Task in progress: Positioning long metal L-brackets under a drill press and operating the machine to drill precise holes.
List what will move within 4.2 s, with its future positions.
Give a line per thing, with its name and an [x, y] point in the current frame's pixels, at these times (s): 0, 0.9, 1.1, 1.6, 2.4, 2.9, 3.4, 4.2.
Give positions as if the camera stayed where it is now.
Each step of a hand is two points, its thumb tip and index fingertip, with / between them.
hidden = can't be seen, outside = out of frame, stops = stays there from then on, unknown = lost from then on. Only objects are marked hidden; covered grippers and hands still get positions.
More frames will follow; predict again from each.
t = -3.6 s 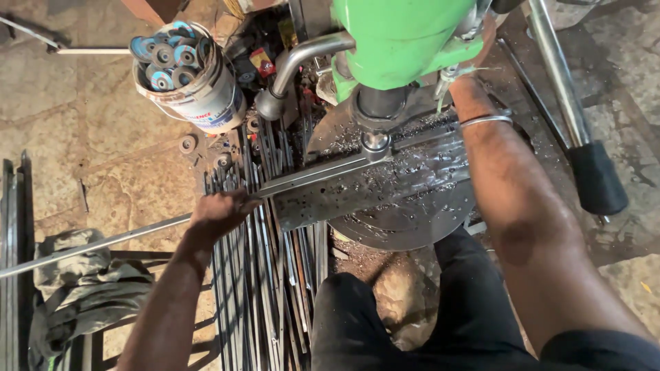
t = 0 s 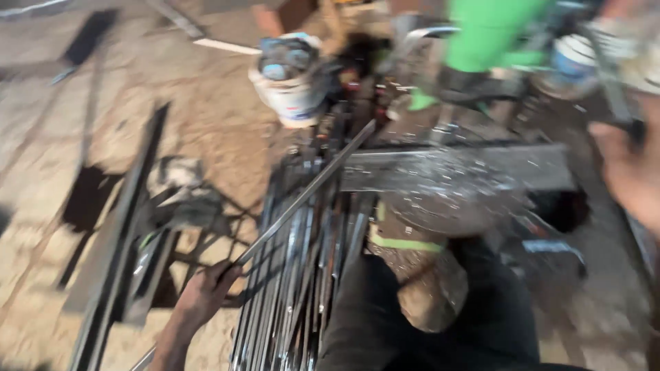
long narrow metal L-bracket bar: [253, 249] [279, 207] [285, 184] [293, 170] [289, 172] [290, 174] [292, 171] [276, 170]
chrome drill press feed lever with black grip: [614, 98] outside outside outside [631, 125] [595, 124] [593, 132] [551, 105]
left hand: [236, 271]/[234, 270] [312, 201]/[307, 209] [313, 188]/[312, 196] [316, 176]/[310, 169] [320, 177]/[316, 175] [321, 181]/[311, 179] [324, 178]/[315, 163] [324, 174]/[311, 174]
right hand: [615, 130]/[617, 102] [652, 159]/outside [659, 181]/outside [638, 178]/[644, 188] [618, 147]/[640, 122] [583, 138]/[601, 135] [560, 145]/[576, 159] [529, 108]/[532, 113]

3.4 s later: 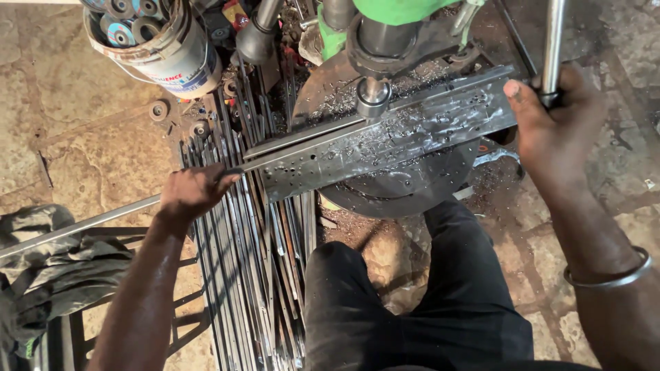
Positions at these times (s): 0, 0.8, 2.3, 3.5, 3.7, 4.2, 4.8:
long narrow metal L-bracket bar: [186, 188] [164, 189] [160, 197] [151, 202] [160, 213] [173, 217] [174, 218]
chrome drill press feed lever with black grip: [552, 62] [487, 15] outside [644, 60] [658, 66] stops
left hand: [232, 181]/[213, 164] [231, 171]/[216, 173] [234, 176]/[220, 183] [209, 193]/[198, 184] [188, 198]/[181, 204] [193, 193]/[177, 228] [192, 216]/[183, 221]
right hand: [511, 86]/[533, 102] [460, 26]/[464, 31] outside [617, 89]/[657, 28] [628, 89]/outside [624, 102]/outside [624, 95]/outside

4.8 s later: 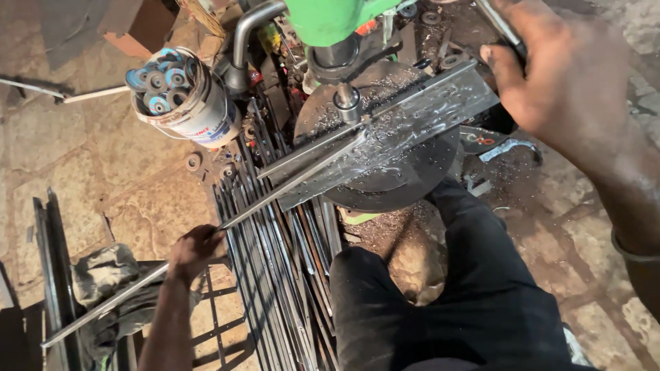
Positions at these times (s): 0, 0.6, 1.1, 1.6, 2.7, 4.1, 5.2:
long narrow metal L-bracket bar: [209, 235] [223, 211] [245, 194] [247, 193] [265, 190] [260, 189] [265, 184]
chrome drill press feed lever with black grip: [502, 29] [486, 30] [483, 24] [480, 27] [489, 54] [430, 10] outside
left hand: [223, 231]/[217, 239] [243, 207]/[238, 207] [264, 194]/[253, 186] [264, 192]/[249, 195] [267, 193]/[250, 214] [268, 188]/[256, 197] [270, 191]/[254, 203]
right hand: [494, 53]/[505, 16] [482, 53]/[497, 17] [476, 61]/[491, 6] [477, 64]/[493, 15] [470, 86]/[495, 69] [413, 14]/[422, 13] [405, 21]/[415, 20]

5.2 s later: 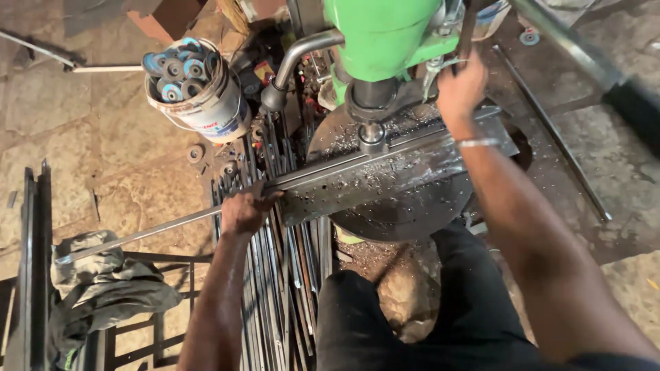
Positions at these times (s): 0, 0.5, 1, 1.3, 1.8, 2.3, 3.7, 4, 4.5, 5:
long narrow metal L-bracket bar: [273, 187] [279, 191] [289, 189] [300, 185] [330, 179] [335, 171] [337, 171] [337, 169] [318, 181] [309, 181]
chrome drill press feed lever with black grip: [467, 36] [574, 88] [558, 87] [554, 89] [549, 91] [543, 88] [582, 88] [583, 88] [583, 94] [596, 96]
left hand: [278, 195]/[259, 203] [249, 204]/[238, 200] [270, 203]/[250, 184] [293, 197]/[261, 168] [308, 195]/[273, 167] [306, 188]/[272, 173] [303, 187]/[278, 185] stops
right hand: [444, 54]/[453, 54] [572, 114]/[601, 108] [553, 114]/[575, 81] [547, 114]/[573, 84] [547, 116]/[569, 84] [540, 116]/[561, 90] [561, 116]/[579, 118] [556, 119]/[572, 119] [536, 127]/[547, 131] [543, 116]/[548, 124]

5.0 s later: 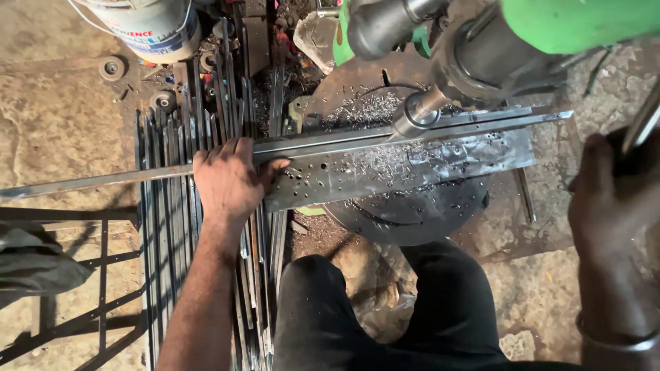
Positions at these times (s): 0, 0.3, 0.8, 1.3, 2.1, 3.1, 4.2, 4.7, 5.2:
long narrow metal L-bracket bar: [289, 154] [300, 146] [317, 142] [326, 139] [343, 144] [419, 136] [424, 142] stops
chrome drill press feed lever with black grip: [641, 124] [524, 70] [506, 51] [512, 41] outside [556, 111] hidden hidden outside
left hand: [288, 160]/[248, 153] [283, 158]/[246, 151] [286, 156]/[250, 142] [277, 157]/[245, 148] [199, 194]/[178, 193] [272, 171]/[235, 159] [283, 174]/[248, 170] stops
right hand: [596, 137]/[598, 147] [540, 47]/[550, 35] [551, 26]/[537, 16] [514, 36]/[512, 36] outside [476, 136]/[488, 124] unknown

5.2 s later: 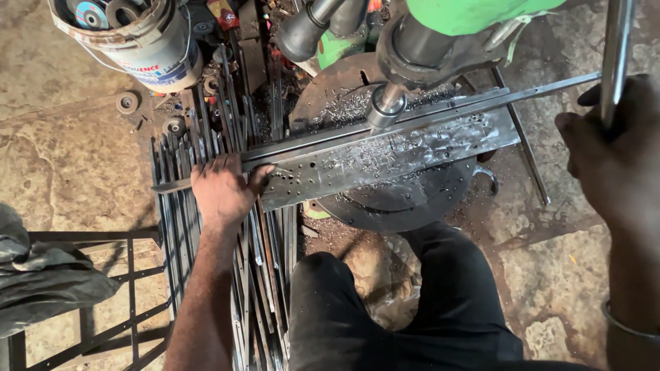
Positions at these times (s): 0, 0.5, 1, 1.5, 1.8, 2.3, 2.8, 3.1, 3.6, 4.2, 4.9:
long narrow metal L-bracket bar: [397, 128] [397, 128] [398, 119] [407, 120] [408, 122] [408, 117] [403, 111] [398, 123] [442, 117] [468, 109] [459, 112]
chrome drill press feed lever with black grip: [614, 77] [577, 75] [523, 43] [494, 19] [491, 25] outside [577, 71] [643, 96] stops
left hand: [271, 168]/[239, 165] [270, 166]/[240, 161] [268, 160]/[238, 159] [264, 166]/[239, 162] [265, 167]/[238, 165] [265, 162]/[243, 160] [266, 157]/[241, 154] [216, 188]/[210, 184] [266, 184]/[250, 167] [296, 161]/[275, 148] [301, 155]/[279, 144]
right hand: [567, 117]/[591, 106] [545, 110]/[562, 118] [488, 61]/[504, 64] outside/[480, 4] [500, 6]/[472, 18] outside [533, 112]/[542, 105] [523, 137]/[521, 132] [450, 124]/[469, 101] [449, 118]/[467, 102] [453, 113]/[471, 101]

